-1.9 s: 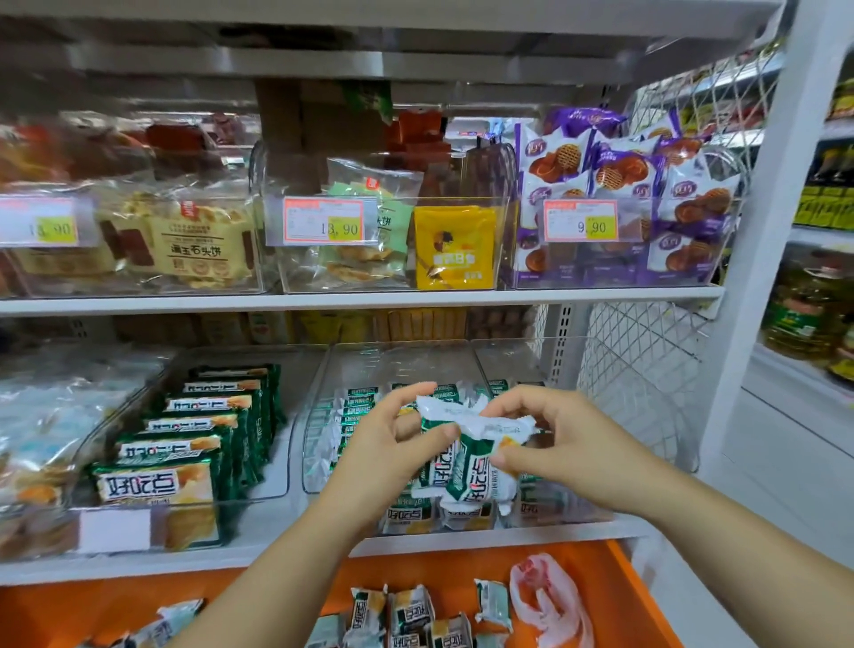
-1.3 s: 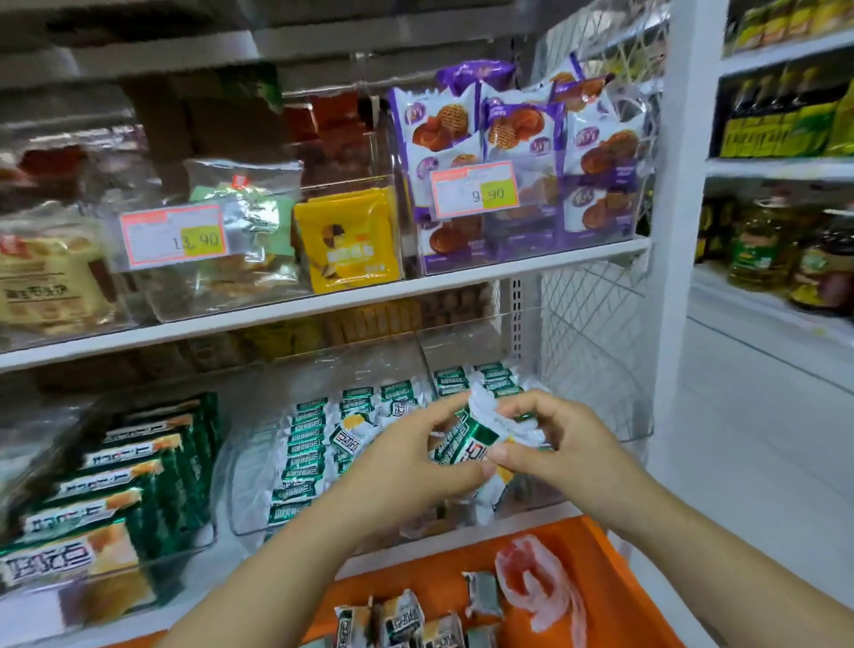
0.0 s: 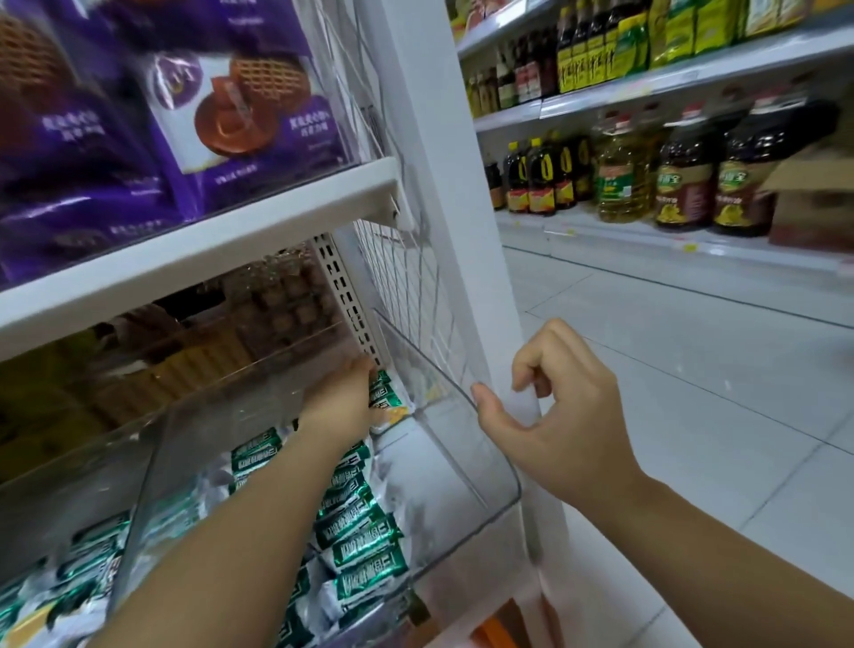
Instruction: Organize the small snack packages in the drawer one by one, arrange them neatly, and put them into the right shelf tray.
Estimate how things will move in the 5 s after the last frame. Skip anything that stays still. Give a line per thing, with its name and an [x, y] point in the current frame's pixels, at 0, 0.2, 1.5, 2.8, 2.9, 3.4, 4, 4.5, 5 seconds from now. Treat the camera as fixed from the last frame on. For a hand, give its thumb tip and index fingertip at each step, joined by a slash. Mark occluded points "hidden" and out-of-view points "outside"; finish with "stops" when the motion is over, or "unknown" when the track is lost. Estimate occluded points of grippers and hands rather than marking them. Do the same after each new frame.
green and white snack packet: hidden hidden [68, 628] outside outside outside outside [334, 404] [381, 415]
green and white snack packet: hidden hidden outside [90, 613] [102, 606] outside outside [370, 416] [404, 433]
left hand: [382, 407]/[371, 377] [389, 404]/[373, 395] outside/[16, 619] outside outside outside outside/[79, 562] [385, 420]/[335, 363] [414, 449]/[387, 387]
right hand: [485, 379]/[521, 387] [484, 376]/[521, 386] outside/[45, 636] [94, 646]/[71, 550] [113, 628]/[92, 546] outside outside [498, 404]/[509, 379] [491, 382]/[511, 405]

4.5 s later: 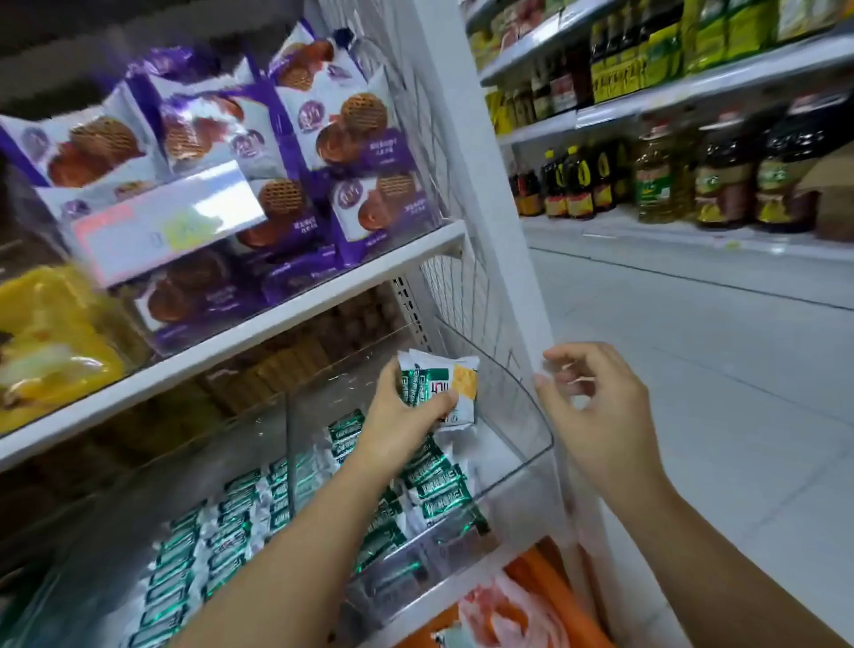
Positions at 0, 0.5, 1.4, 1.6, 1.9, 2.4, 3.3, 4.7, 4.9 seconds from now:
green and white snack packet: [416, 382] [445, 396] [459, 401] [460, 407] [460, 407] hidden hidden hidden hidden
green and white snack packet: [443, 390] [464, 409] [471, 421] [467, 427] [467, 427] [467, 427] hidden hidden hidden
left hand: [454, 392]/[415, 354] [472, 421]/[448, 375] [484, 417]/[448, 373] [471, 403]/[450, 369] [389, 519]/[401, 494] outside outside outside outside
right hand: [536, 378]/[543, 358] [531, 363]/[546, 379] [531, 364]/[545, 381] [528, 373]/[542, 388] [452, 507]/[463, 526] outside outside outside outside

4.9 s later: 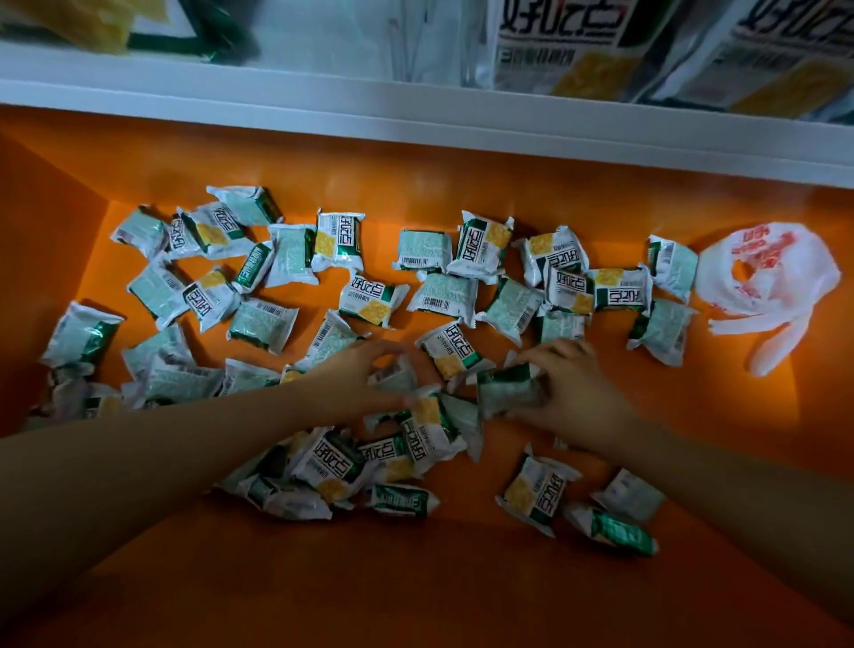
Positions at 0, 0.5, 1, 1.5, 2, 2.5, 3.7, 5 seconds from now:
bunch of green and white snack packets: [454, 397] [477, 379] [473, 380] [466, 372] [466, 366] [466, 353] [466, 361] hidden
left hand: [417, 400]/[409, 340] [466, 418]/[459, 319] [451, 419]/[442, 325] [455, 413]/[435, 314] [457, 411]/[448, 314] [466, 397]/[450, 313] [472, 389]/[450, 321] unknown
right hand: [502, 409]/[506, 355] [501, 400]/[509, 313] [495, 407]/[508, 329] [474, 386]/[499, 323] [471, 387]/[481, 318] [476, 369]/[478, 282] [462, 380]/[469, 321] unknown

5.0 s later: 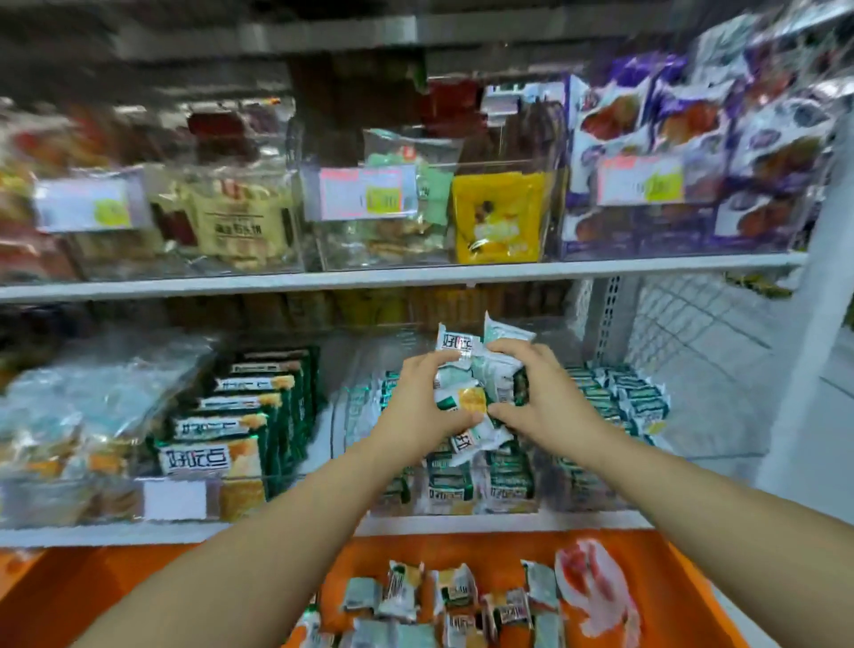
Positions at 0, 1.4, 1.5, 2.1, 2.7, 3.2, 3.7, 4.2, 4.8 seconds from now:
bunch of green and white snack packets: [478, 385] [458, 406] stops
green and white snack packet: hidden [441, 444] [436, 420] [455, 425] [442, 428] [417, 427] [487, 427] [658, 423] [685, 390]
green and white snack packet: hidden [494, 450] [494, 439] [497, 418] [496, 409] [493, 388] [553, 432] [728, 445] [737, 407]
left hand: [484, 413]/[462, 352] [434, 446]/[436, 410] [431, 421]/[433, 390] [462, 424]/[451, 417] [442, 423]/[414, 417] [412, 425]/[394, 421] [511, 423]/[475, 404] [725, 440]/[660, 380] [741, 410]/[710, 370]
right hand: [484, 402]/[478, 343] [503, 478]/[479, 436] [521, 486]/[490, 446] [488, 434]/[503, 409] [479, 416]/[473, 376] [486, 399]/[486, 362] [542, 441]/[541, 405] [689, 464]/[711, 397] [809, 412]/[842, 362]

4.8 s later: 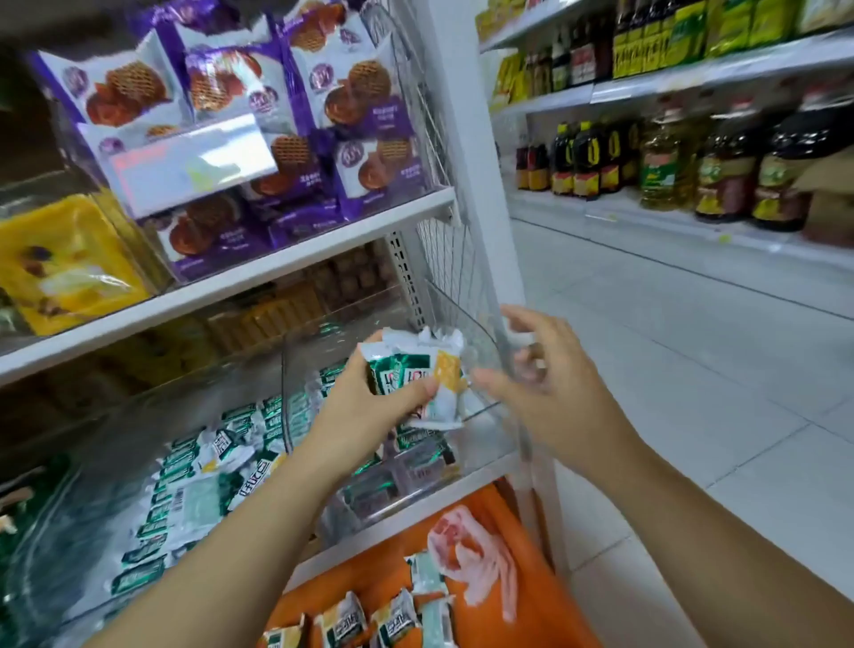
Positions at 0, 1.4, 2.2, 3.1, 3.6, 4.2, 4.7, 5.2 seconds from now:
green and white snack packet: [394, 374] [464, 387] [464, 383] [457, 392] stops
green and white snack packet: [427, 381] [471, 404] [471, 396] [469, 401] stops
green and white snack packet: [256, 481] [256, 481] [256, 481] [256, 481] [271, 478] [228, 451] [327, 464] [322, 542]
green and white snack packet: [198, 508] [198, 508] [198, 508] [198, 508] hidden hidden hidden [166, 465]
left hand: [437, 380]/[414, 341] [473, 424]/[465, 368] [477, 409]/[457, 388] [401, 406]/[407, 399] [251, 482]/[245, 463] [242, 455]/[225, 431] [234, 463]/[224, 429] [182, 487]/[170, 437]
right hand: [464, 371]/[494, 299] [525, 366]/[530, 332] [525, 367]/[531, 333] [460, 391]/[453, 365] [386, 487]/[373, 447] [370, 480]/[362, 436] [331, 462]/[329, 424] [326, 547]/[298, 497]

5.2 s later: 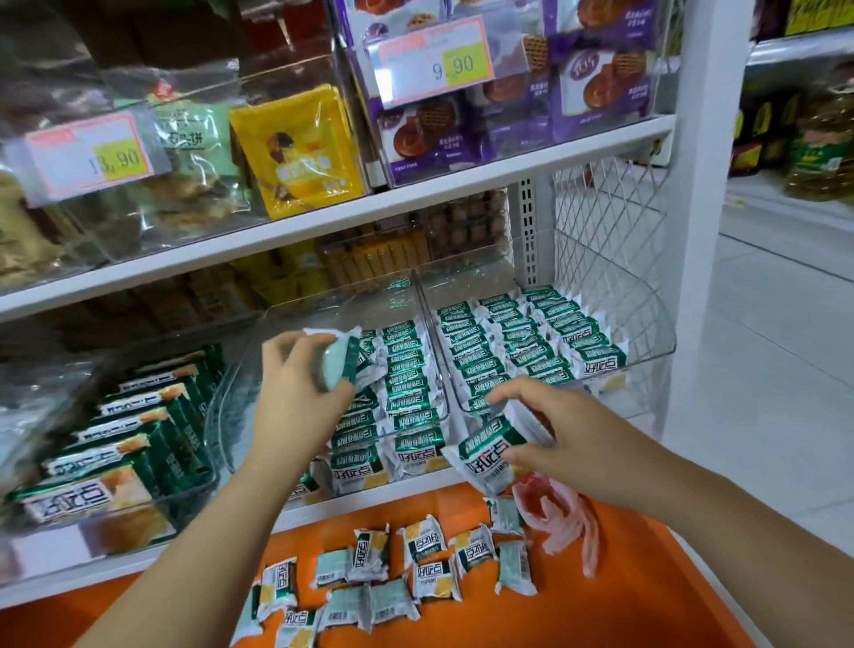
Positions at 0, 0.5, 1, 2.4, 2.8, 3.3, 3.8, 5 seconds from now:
green and white snack packet: [496, 448] [568, 436] [678, 431] [608, 328] [629, 353] [622, 381] [624, 385] [619, 396]
green and white snack packet: [336, 358] [526, 405] [588, 396] [594, 315] [615, 342] [621, 358] [622, 357] hidden
left hand: [347, 381]/[340, 335] [507, 398]/[537, 385] [578, 397]/[569, 392] [611, 337]/[588, 313] [633, 364]/[615, 323] [635, 369]/[638, 345] [640, 364]/[631, 368] [613, 375]/[634, 373]
right hand: [491, 455]/[476, 402] [567, 441]/[553, 403] [666, 435]/[652, 393] [694, 326]/[702, 293] [691, 325]/[699, 293] [689, 329]/[695, 296] [686, 331]/[687, 305] [679, 328]/[684, 308]

